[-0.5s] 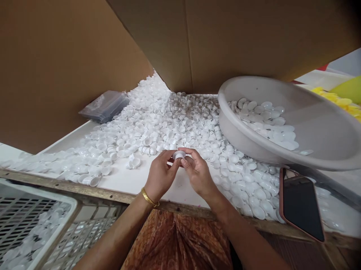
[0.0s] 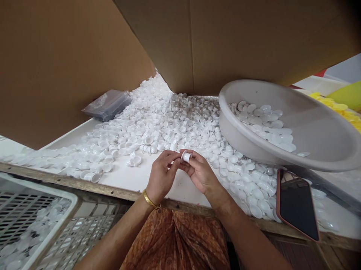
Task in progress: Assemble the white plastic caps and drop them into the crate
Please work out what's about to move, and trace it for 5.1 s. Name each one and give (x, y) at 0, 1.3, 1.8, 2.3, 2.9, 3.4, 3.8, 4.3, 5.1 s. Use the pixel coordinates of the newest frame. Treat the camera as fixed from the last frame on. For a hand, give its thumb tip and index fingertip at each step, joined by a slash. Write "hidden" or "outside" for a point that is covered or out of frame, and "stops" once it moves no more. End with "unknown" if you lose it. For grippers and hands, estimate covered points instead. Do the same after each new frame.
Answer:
white plastic disc: hidden hidden hidden (204, 186) (168, 166) (168, 167) (167, 166) (167, 163) (174, 158)
white plastic cap: hidden hidden hidden hidden hidden (138, 158) (161, 165) (162, 162) (172, 162)
left hand: (180, 160)/(185, 156) (189, 164)/(189, 159) unknown
right hand: (185, 157)/(184, 153) (188, 159)/(187, 155) (207, 179)/(201, 173) (200, 188)/(201, 187) (173, 164)/(170, 162) (172, 165)/(169, 162) (170, 165)/(166, 163) (169, 166)/(166, 158) (175, 164)/(172, 157)

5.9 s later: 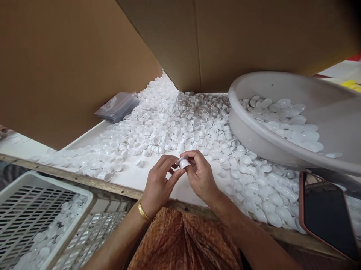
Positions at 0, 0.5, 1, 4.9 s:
left hand: (183, 170)/(184, 163) (187, 174)/(187, 166) (188, 171)/(186, 169) (128, 176)/(132, 166)

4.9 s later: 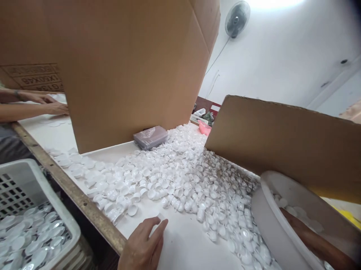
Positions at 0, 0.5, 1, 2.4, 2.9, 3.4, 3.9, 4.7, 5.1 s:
handful of white plastic discs: hidden hidden (309, 226) outside outside stops
white plastic cap: hidden hidden hidden hidden hidden (193, 241) (207, 237) (204, 244) (208, 247)
left hand: (158, 234)/(167, 221) (152, 232)/(161, 221) (162, 231)/(168, 221) (192, 250)/(193, 242) (164, 219)/(159, 215) (195, 253)/(193, 251) (203, 249)/(203, 245) (209, 252)/(206, 243) (212, 256)/(204, 249)

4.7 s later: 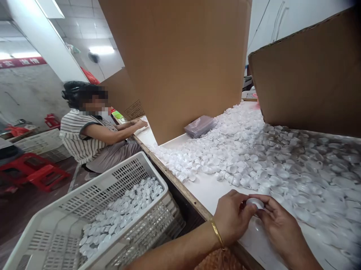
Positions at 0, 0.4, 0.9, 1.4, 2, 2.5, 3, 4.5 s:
white plastic cap: hidden hidden hidden hidden hidden hidden (246, 209) (263, 199)
left hand: (258, 208)/(256, 203) (262, 212)/(256, 208) (265, 209)/(260, 197) (265, 210)/(261, 200) (257, 200)/(254, 200) (181, 178)/(178, 176) (221, 179)/(219, 181) (262, 207)/(262, 199)
right hand: (253, 205)/(249, 198) (259, 210)/(252, 200) (259, 203)/(261, 197) (260, 203)/(260, 197) (255, 207)/(254, 188) (240, 227)/(237, 216) (250, 212)/(251, 212) (264, 201)/(263, 185)

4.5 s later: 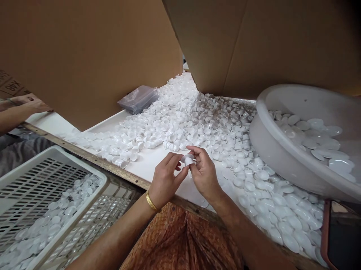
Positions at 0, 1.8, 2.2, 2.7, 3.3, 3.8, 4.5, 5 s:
white plastic disc: hidden hidden (192, 162) (191, 157) (187, 158) (190, 154) (185, 155) (189, 158)
white plastic cap: hidden hidden hidden (175, 146) (181, 157) (182, 157) (184, 158) (188, 161)
left hand: (187, 166)/(187, 159) (114, 167)/(112, 166) (171, 151)/(173, 144) (174, 151)/(174, 147) (183, 161)/(183, 164) (189, 163)/(190, 162) (182, 160)/(187, 158) (187, 161)/(188, 165)
right hand: (189, 160)/(188, 148) (194, 166)/(194, 162) (191, 166)/(190, 155) (195, 155)/(191, 152) (189, 159)/(185, 153) (189, 158)/(185, 150) (185, 165)/(182, 148) (190, 167)/(185, 153)

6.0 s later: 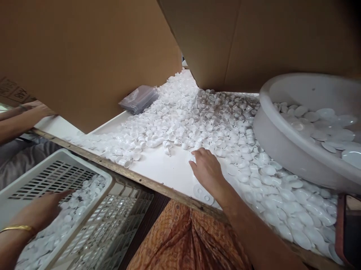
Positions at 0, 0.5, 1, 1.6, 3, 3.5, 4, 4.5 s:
white plastic cap: hidden hidden (188, 160) (190, 153) (186, 159) hidden hidden hidden
left hand: (79, 187)/(82, 187) (167, 153)/(168, 155) (185, 162)/(188, 161) (188, 163)/(192, 159) (186, 158)/(187, 159) (95, 177)/(102, 174) (170, 146)/(171, 147) (189, 158)/(189, 157)
right hand: (193, 161)/(191, 156) (192, 167)/(189, 161) (192, 161)/(187, 155) (190, 153)/(189, 149) (189, 165)/(186, 150) (193, 159)/(189, 156) (193, 163)/(189, 151) (191, 162)/(186, 149)

